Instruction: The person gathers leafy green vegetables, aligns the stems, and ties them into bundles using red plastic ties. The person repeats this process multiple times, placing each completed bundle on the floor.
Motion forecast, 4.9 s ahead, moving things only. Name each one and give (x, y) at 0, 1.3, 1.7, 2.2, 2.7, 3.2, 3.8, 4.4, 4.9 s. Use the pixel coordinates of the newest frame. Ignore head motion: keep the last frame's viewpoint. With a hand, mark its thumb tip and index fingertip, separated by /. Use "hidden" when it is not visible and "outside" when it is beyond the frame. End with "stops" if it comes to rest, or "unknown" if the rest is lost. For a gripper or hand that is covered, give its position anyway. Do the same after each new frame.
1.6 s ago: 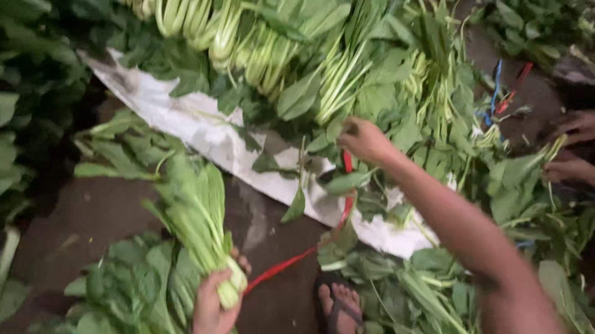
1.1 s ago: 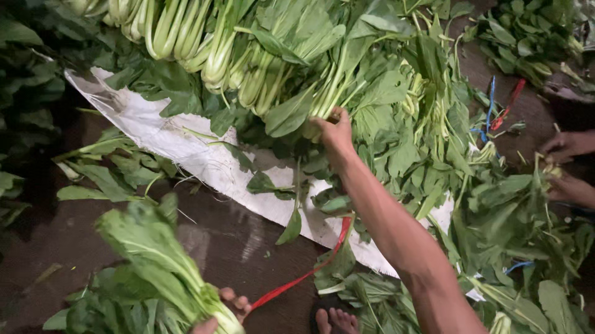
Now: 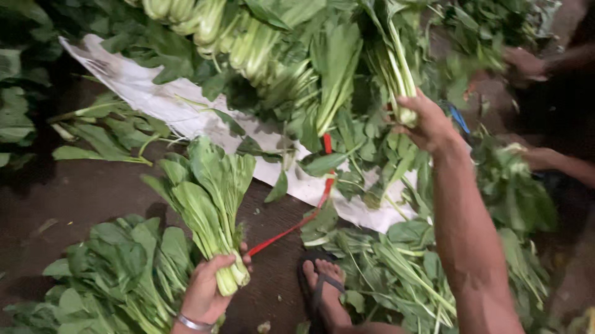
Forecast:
large bunch of leafy greens: (212, 209) (220, 206) (216, 204) (219, 204) (210, 199) (181, 201) (185, 207) (185, 205) (209, 216)
left hand: (230, 256)/(243, 247) (250, 238)/(258, 237) (243, 242)/(257, 236) (229, 238)/(254, 239) (245, 247)/(243, 239) (219, 260)/(227, 233) (216, 252)/(233, 244) (213, 251)/(228, 243) (226, 255)/(249, 239)
right hand: (401, 97)/(397, 86) (270, 243)/(270, 217) (255, 265)/(256, 242) (237, 231)/(242, 231) (243, 272)/(241, 231) (317, 116)/(336, 109) (340, 105)/(333, 109) (328, 192)/(319, 171) (252, 253)/(242, 218)

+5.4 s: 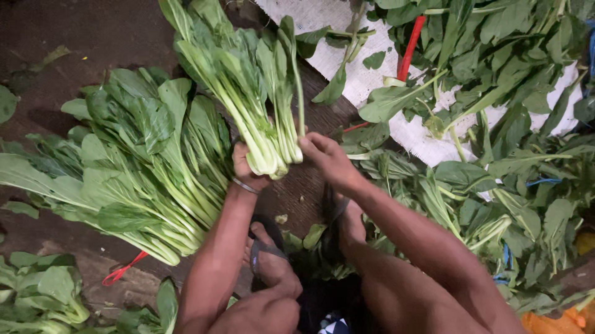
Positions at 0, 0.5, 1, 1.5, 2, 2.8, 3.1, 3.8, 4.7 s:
large bunch of leafy greens: (246, 93) (248, 88) (251, 95) (253, 95) (268, 96) (270, 100) (301, 154) (207, 27) (150, 134)
left hand: (250, 135)/(276, 118) (259, 143)/(290, 117) (257, 148)/(276, 140) (269, 145)/(288, 141) (273, 132)/(294, 134) (264, 142)/(246, 123) (286, 147)/(263, 119) (250, 142)/(173, 109) (163, 203)/(156, 203)
right hand: (301, 141)/(296, 147) (407, 159)/(414, 146) (285, 141)/(281, 136) (321, 139)/(332, 106) (305, 123)/(310, 113) (276, 131)/(281, 98) (281, 132)/(283, 105) (222, 143)/(209, 123) (191, 194)/(194, 163)

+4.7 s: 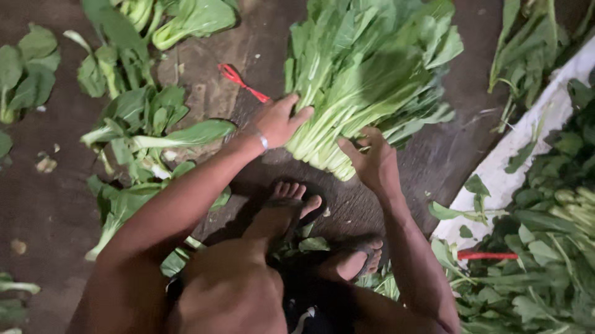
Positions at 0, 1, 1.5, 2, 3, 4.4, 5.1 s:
large bunch of leafy greens: (372, 88) (409, 113) stops
small bunch of leafy greens: hidden outside outside outside (557, 268) (556, 253) (551, 215)
right hand: (340, 141)/(360, 132) (482, 193)/(513, 194) (572, 176)/outside outside (462, 298)/(486, 319) (445, 280)/(464, 287) (362, 329)/(384, 330)

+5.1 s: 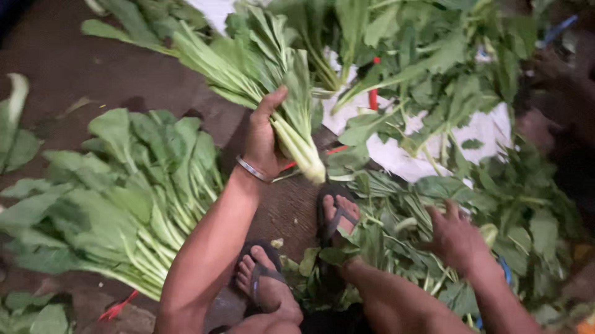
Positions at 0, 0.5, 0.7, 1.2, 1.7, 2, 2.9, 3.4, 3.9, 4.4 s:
small bunch of leafy greens: (265, 83) (218, 91) (212, 91) (255, 104) (244, 107) (232, 125) (256, 125) (175, 117) (181, 100) (284, 83)
left hand: (281, 88)/(300, 93) (200, 98)/(257, 86) (250, 100)/(260, 99) (275, 129)/(290, 129) (278, 147)/(283, 137) (276, 157)/(285, 156) (268, 165)/(283, 152) (240, 165)/(233, 128) (277, 144)/(267, 130) (331, 119)/(342, 118)
right hand: (411, 235)/(422, 209) (368, 250)/(366, 241) (354, 255)/(348, 222) (454, 212)/(463, 184) (307, 182)/(310, 161) (301, 192)/(300, 180) (289, 204)/(300, 161) (296, 119)/(300, 102) (339, 79)/(340, 76) (341, 153)/(346, 138)

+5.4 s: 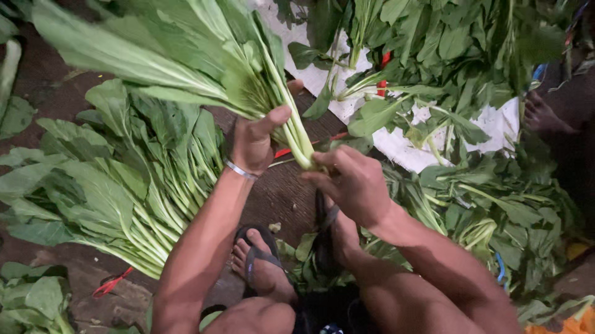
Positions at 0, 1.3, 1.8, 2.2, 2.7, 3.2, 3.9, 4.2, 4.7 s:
small bunch of leafy greens: (214, 65) (246, 90) (254, 90) (299, 134) (309, 98) (162, 117) (129, 173) (116, 176) (127, 171)
left hand: (287, 111)/(290, 82) (278, 116)/(296, 118) (295, 137)/(304, 121) (275, 119)/(281, 103) (285, 126)/(270, 93) (196, 183)/(198, 171) (210, 190)/(190, 167) (216, 196)/(199, 165) (213, 172)/(200, 148)
right hand: (304, 179)/(317, 156) (321, 127)/(313, 116) (302, 155)/(295, 134) (280, 143)/(279, 119) (295, 132)/(292, 118) (205, 191)/(201, 163) (227, 191)/(230, 167) (216, 201)/(199, 162) (275, 68)/(279, 38)

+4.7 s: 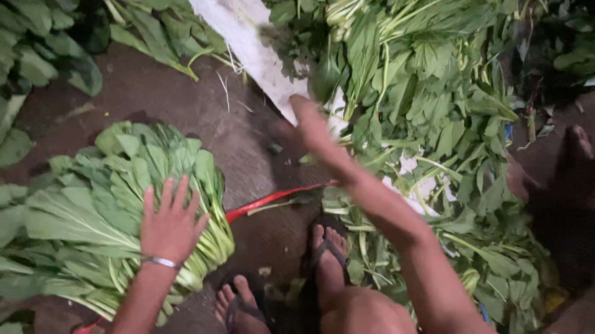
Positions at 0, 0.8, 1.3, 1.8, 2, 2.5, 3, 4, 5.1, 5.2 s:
red plastic tie: (253, 205) (253, 205) (253, 205) (290, 195) (290, 205) (291, 179) (258, 131) (259, 117) (348, 177) (343, 164)
handful of loose leaf scraps: (367, 167) (367, 167) (367, 167) (356, 173) (404, 200) (386, 196) (383, 211) (413, 256) (428, 231) (428, 231)
left hand: (206, 216)/(195, 191) (270, 216)/(269, 188) (273, 226)/(271, 196) (278, 211)/(282, 198) (274, 203)/(274, 199) (273, 180)/(270, 177) (248, 120)/(231, 98) (288, 184)/(280, 161) (335, 182)/(342, 151) (335, 168)/(339, 127)
right hand: (275, 121)/(281, 95) (458, 197)/(463, 187) (380, 152)/(355, 123) (356, 156)/(345, 143) (419, 215)/(432, 212) (381, 212)/(393, 194) (389, 239)/(384, 206) (421, 272)/(410, 265) (408, 137)/(415, 140) (426, 110)/(440, 105)

